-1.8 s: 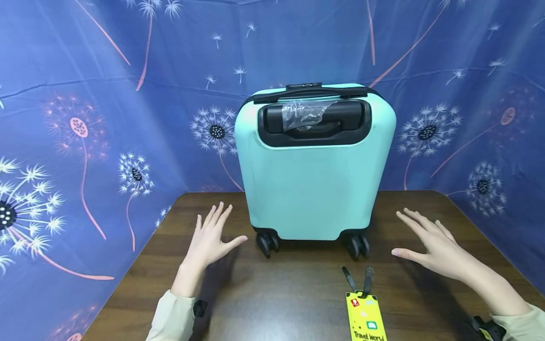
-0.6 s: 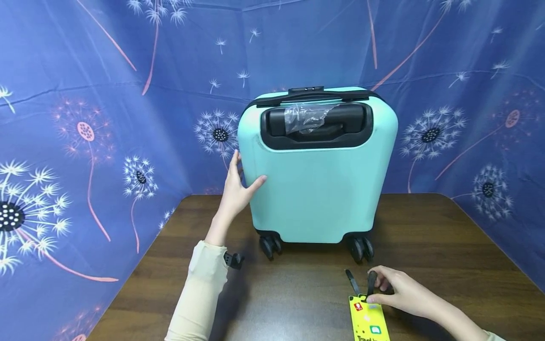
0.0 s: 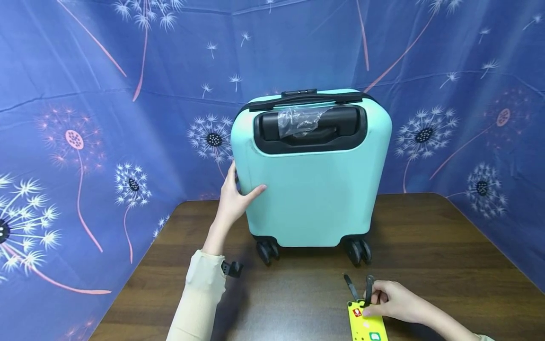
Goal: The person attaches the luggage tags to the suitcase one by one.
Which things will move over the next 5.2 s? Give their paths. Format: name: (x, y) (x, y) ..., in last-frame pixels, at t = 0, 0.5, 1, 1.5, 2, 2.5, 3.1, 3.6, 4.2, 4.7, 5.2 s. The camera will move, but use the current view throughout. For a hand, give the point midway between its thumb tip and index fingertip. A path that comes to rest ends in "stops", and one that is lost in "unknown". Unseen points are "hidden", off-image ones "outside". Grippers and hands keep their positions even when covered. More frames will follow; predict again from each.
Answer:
yellow luggage tag with black strap: (368, 325) (367, 324) (369, 322) (373, 316) (376, 313) (381, 308) (386, 295) (389, 282) (385, 266) (385, 244) (381, 222)
right hand: (374, 311) (369, 308) (373, 308) (375, 297) (377, 294) (383, 285) (390, 274) (395, 258) (394, 241) (395, 222) (395, 202)

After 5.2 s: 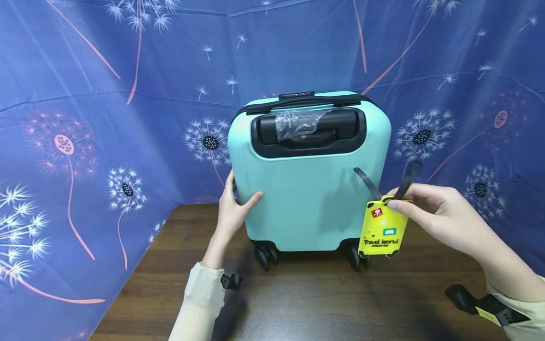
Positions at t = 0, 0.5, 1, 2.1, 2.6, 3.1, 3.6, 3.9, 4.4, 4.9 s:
yellow luggage tag with black strap: (383, 227) (384, 205) (381, 177) (350, 142) (340, 139) (335, 138) (334, 137) (334, 135) (337, 134) (335, 131)
right hand: (396, 206) (398, 179) (396, 147) (359, 109) (347, 105) (340, 103) (335, 106) (333, 105) (329, 105) (327, 104)

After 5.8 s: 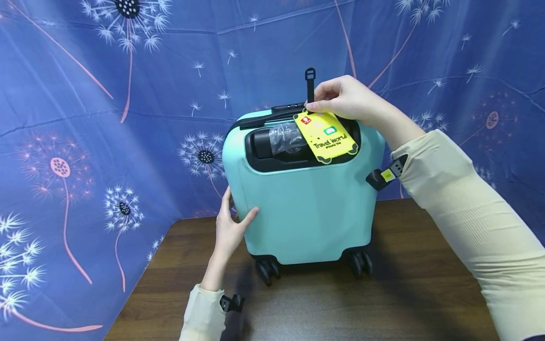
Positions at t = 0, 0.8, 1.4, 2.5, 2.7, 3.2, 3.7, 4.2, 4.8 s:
left hand: (247, 195) (248, 196) (245, 195) (224, 158) (224, 147) (234, 123) (257, 110) (275, 105) (287, 105)

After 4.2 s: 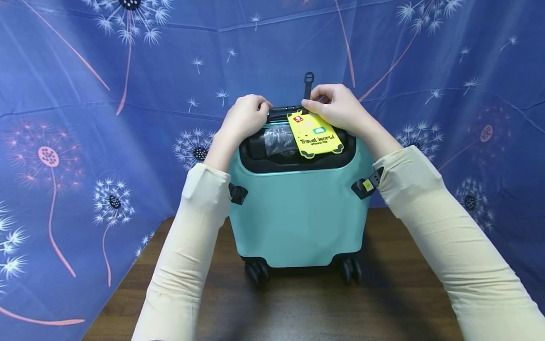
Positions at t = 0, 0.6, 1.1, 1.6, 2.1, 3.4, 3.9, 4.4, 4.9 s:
left hand: (273, 106) (285, 106) (294, 98) (292, 96) (292, 97) (298, 102) stops
right hand: (310, 103) (310, 103) (309, 104) (307, 104) (308, 100) (309, 105) (309, 101) (309, 92) (308, 95)

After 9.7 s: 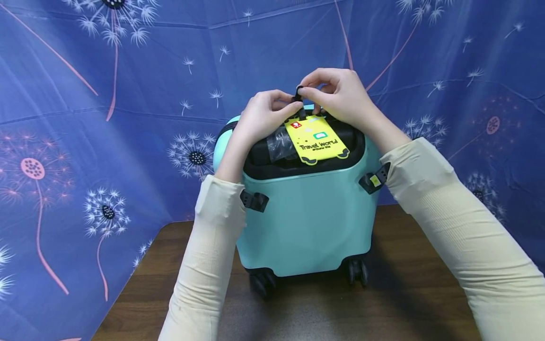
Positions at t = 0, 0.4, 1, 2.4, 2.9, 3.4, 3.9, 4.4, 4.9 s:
yellow luggage tag with black strap: (317, 138) (315, 139) (315, 139) (306, 141) stops

